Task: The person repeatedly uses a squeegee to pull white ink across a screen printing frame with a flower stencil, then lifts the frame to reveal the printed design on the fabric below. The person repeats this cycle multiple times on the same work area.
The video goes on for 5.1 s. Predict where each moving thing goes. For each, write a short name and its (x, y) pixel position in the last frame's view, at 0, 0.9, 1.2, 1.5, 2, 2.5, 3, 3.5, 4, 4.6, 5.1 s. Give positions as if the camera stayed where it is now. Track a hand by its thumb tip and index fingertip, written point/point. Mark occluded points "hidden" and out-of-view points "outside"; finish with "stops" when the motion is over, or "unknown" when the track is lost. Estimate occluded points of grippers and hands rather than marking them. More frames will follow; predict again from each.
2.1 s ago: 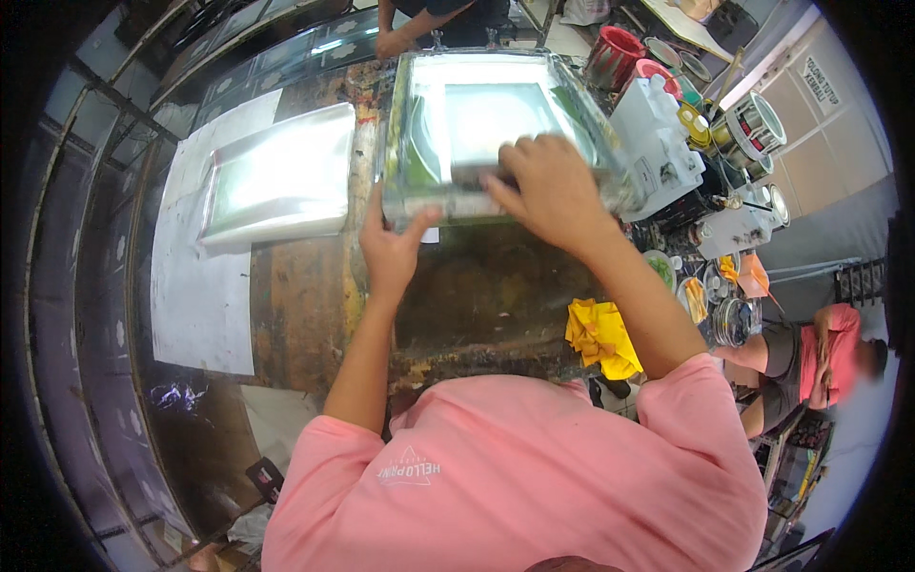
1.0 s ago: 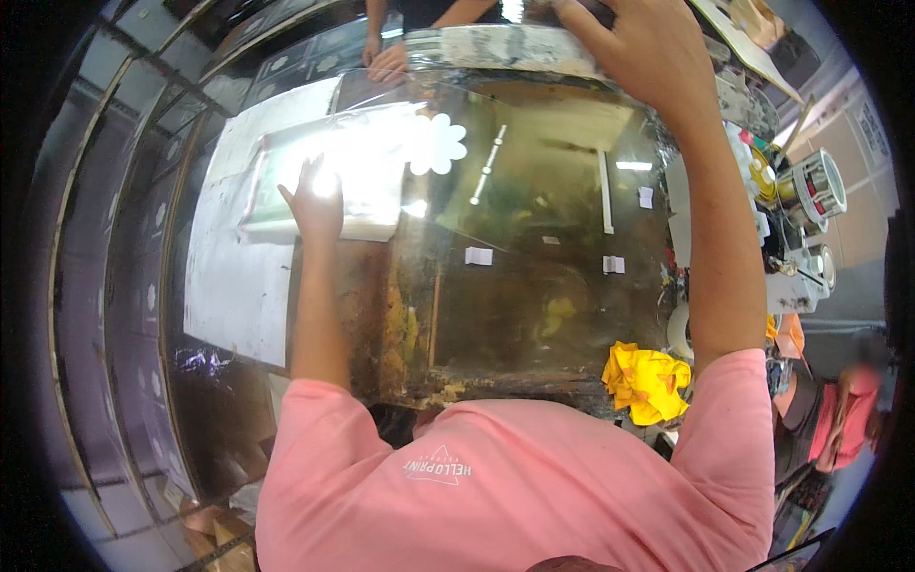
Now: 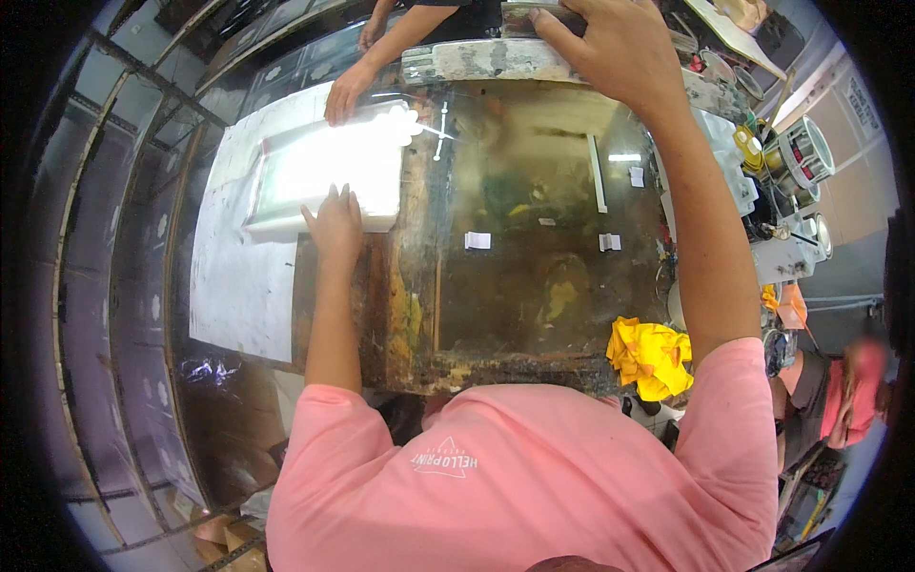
screen printing frame: (543, 60) (566, 52) (548, 54) (553, 57) (546, 56) (546, 58) (545, 58) (540, 59) (533, 61) (549, 57) (548, 148)
wooden squeegee: (565, 21) hidden hidden hidden hidden hidden hidden hidden hidden hidden (559, 215)
clear plastic sheet: (326, 179) (519, 169) (531, 176) (533, 175) (531, 173) (534, 175) (536, 178) (536, 178) (531, 176) (539, 173) (539, 173)
left hand: (350, 197)/(345, 189) (593, 267)/(567, 199) (622, 283)/(599, 208) (624, 273)/(594, 196) (624, 270)/(586, 196) (624, 274)/(593, 201) (624, 272)/(598, 206) (625, 270)/(599, 208) (620, 269)/(602, 217) (592, 228)/(558, 166) (502, 257)/(449, 213)
right hand: (540, 19)/(583, 30) outside/(575, 6) outside outside outside outside outside outside/(577, 7) outside/(575, 1) outside/(582, 8) (544, 230)/(554, 217)

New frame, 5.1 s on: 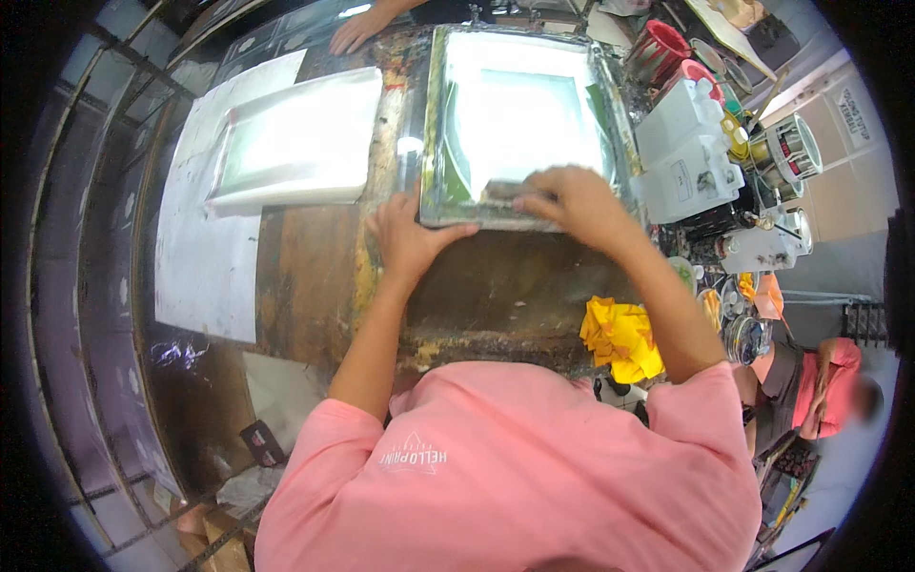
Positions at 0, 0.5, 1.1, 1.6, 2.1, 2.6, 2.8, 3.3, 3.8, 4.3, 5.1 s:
screen printing frame: (526, 122) (524, 131) (526, 125) (539, 65) outside (529, 12) (532, 30) (574, 35) (573, 23) (558, 4) (537, 14)
wooden squeegee: (535, 190) (517, 87) (531, 171) (559, 35) (558, 4) outside outside outside outside hidden hidden
clear plastic sheet: (516, 146) (516, 146) (516, 146) (516, 146) (525, 130) (362, 97) (363, 99) (363, 99) hidden hidden hidden
clear plastic sheet: hidden hidden hidden hidden hidden hidden hidden (296, 139) (305, 131) (491, 144) (505, 149)
left hand: (473, 233)/(419, 185) (472, 248)/(421, 188) (471, 237)/(418, 181) (473, 146)/(401, 94) (476, 152)/(436, 115) (298, 138)/(280, 117) (308, 153)/(277, 133) (333, 177)/(321, 171) (378, 150)/(377, 149) (570, 237)/(550, 171) (582, 248)/(572, 183)
right hand: (519, 205)/(529, 193) (500, 94)/(513, 84) (510, 184)/(528, 166) (523, 34)/(560, 26) outside outside outside outside outside outside outside

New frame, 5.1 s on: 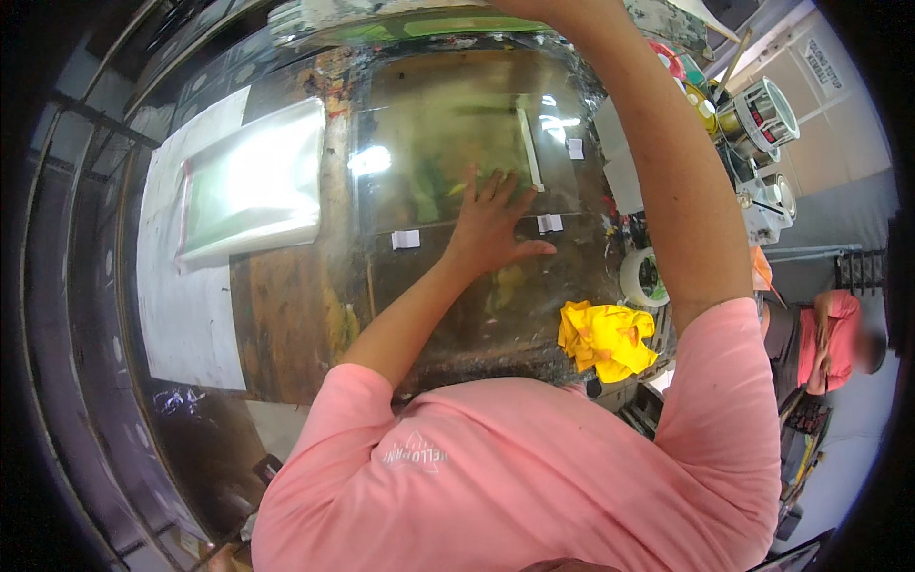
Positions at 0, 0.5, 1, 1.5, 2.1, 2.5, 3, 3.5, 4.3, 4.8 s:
screen printing frame: (457, 19) (454, 46) (463, 75) (459, 56) (477, 135) (482, 137) (475, 130) (474, 92) (464, 18) (478, 39)
wooden squeegee: hidden outside (484, 34) (489, 143) (490, 225) (463, 86) (479, 142) (488, 115) outside outside
clear plastic sheet: (457, 160) (449, 166) (454, 161) (454, 170) (454, 170) (454, 170) (454, 170) (454, 170) (416, 123) (304, 117)
left hand: (550, 251)/(532, 184) (418, 146)/(354, 119) (542, 277)/(509, 202) (507, 228)/(443, 167) (434, 262)/(381, 214) (434, 267)/(378, 212) (435, 261)/(373, 209) (413, 184)/(339, 151) (322, 153)/(300, 132) (310, 196)/(281, 177)
right hand: outside (447, 4)/outside (449, 45)/(488, 23) (441, 13)/outside (471, 242)/(482, 218) (446, 95)/(457, 84) (461, 160)/(474, 143) (465, 136)/(489, 115) outside (444, 4)/outside

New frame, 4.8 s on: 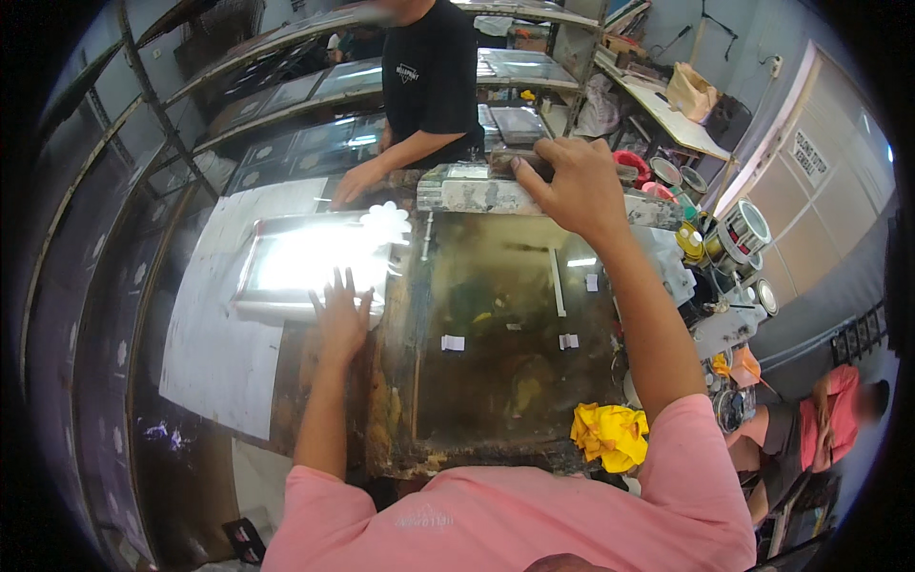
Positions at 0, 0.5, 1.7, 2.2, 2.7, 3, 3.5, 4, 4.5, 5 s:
screen printing frame: (536, 194) (533, 177) (547, 173) (538, 179) (537, 182) (541, 182) (517, 247) (517, 237) (516, 215) (527, 218)
wooden squeegee: (540, 164) (537, 141) hidden (537, 145) (531, 152) (530, 195) (526, 256) (531, 217) hidden hidden
clear plastic sheet: hidden (322, 264) (498, 285) (500, 285) (501, 283) (504, 283) (501, 310) (501, 310) (495, 290) (498, 287)
left hand: (368, 292)/(344, 269) (375, 277)/(371, 277) (572, 369)/(554, 317) (572, 363)/(547, 313) (569, 359)/(543, 312) (571, 362)/(547, 315) (479, 305)/(444, 271) (443, 285)/(416, 248) (424, 331)/(403, 313) (421, 329)/(400, 311)
right hand: (519, 166)/(543, 159) (514, 144)/(539, 142) (514, 125)/(538, 131) (512, 140)/(541, 146) (511, 143)/(538, 150) (518, 137)/(543, 146) (510, 266)/(524, 235) (519, 221)/(538, 205) (520, 176)/(536, 174) (520, 181)/(550, 183)

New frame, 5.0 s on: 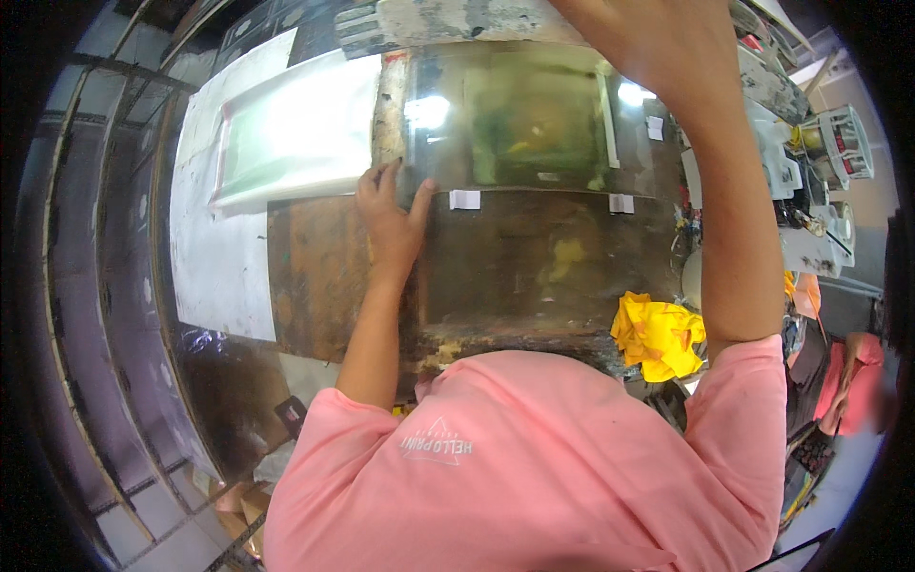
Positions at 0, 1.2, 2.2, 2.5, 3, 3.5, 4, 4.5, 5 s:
screen printing frame: (558, 21) (554, 88) (549, 105) (559, 92) outside outside outside outside outside
wooden squeegee: hidden (559, 141) (537, 57) (561, 171) outside outside outside outside hidden
clear plastic sheet: (526, 123) hidden hidden hidden (533, 120) (498, 89) (347, 62) (347, 62) hidden
clear plastic sheet: hidden hidden hidden hidden hidden hidden hidden (279, 144) (530, 120)
left hand: (426, 182)/(398, 162) (491, 199)/(434, 145) (492, 238)/(424, 169) (491, 210)/(425, 152) (490, 202)/(417, 145) (396, 100)/(367, 74) (314, 132)/(283, 118) (341, 138)/(336, 129) (602, 239)/(578, 155)
right hand: outside (543, 159)/(558, 141) (516, 69)/(525, 53) (538, 180)/(565, 157) outside outside outside outside outside

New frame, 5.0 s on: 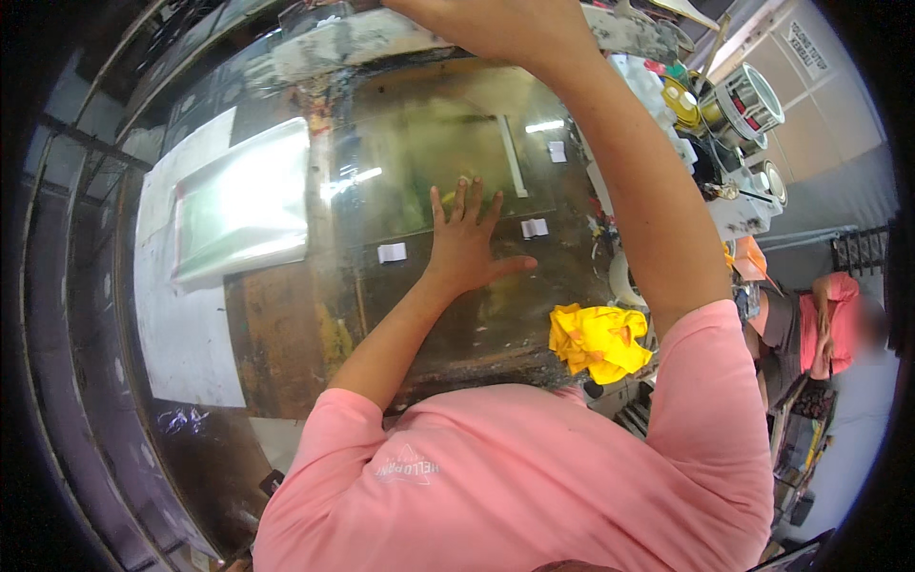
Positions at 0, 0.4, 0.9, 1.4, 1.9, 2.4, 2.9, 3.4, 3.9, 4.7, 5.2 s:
screen printing frame: (436, 34) (433, 37) (430, 30) (423, 37) (439, 136) (450, 150) (449, 150) (443, 118) (403, 34) (407, 55) (416, 52)
wooden squeegee: hidden hidden hidden hidden (456, 178) (451, 160) (430, 106) (457, 149) outside (422, 6) (420, 7)
clear plastic sheet: (432, 174) (432, 181) (438, 174) (435, 177) hidden hidden hidden (439, 224) (426, 163) (272, 161) (272, 161)
left hand: (522, 265)/(485, 196) (543, 271)/(503, 200) (541, 266)/(501, 201) (538, 263)/(499, 200) (406, 240)/(355, 203) (422, 284)/(363, 242) (421, 281)/(356, 236) (390, 218)/(321, 187) (417, 211)/(364, 186) (278, 227)/(252, 209) (270, 222)/(269, 223)
right hand: outside outside outside outside (440, 190)/(453, 166) (431, 182)/(435, 158) (414, 122)/(422, 107) (430, 164)/(453, 142) outside (401, 7)/outside (388, 13)/outside

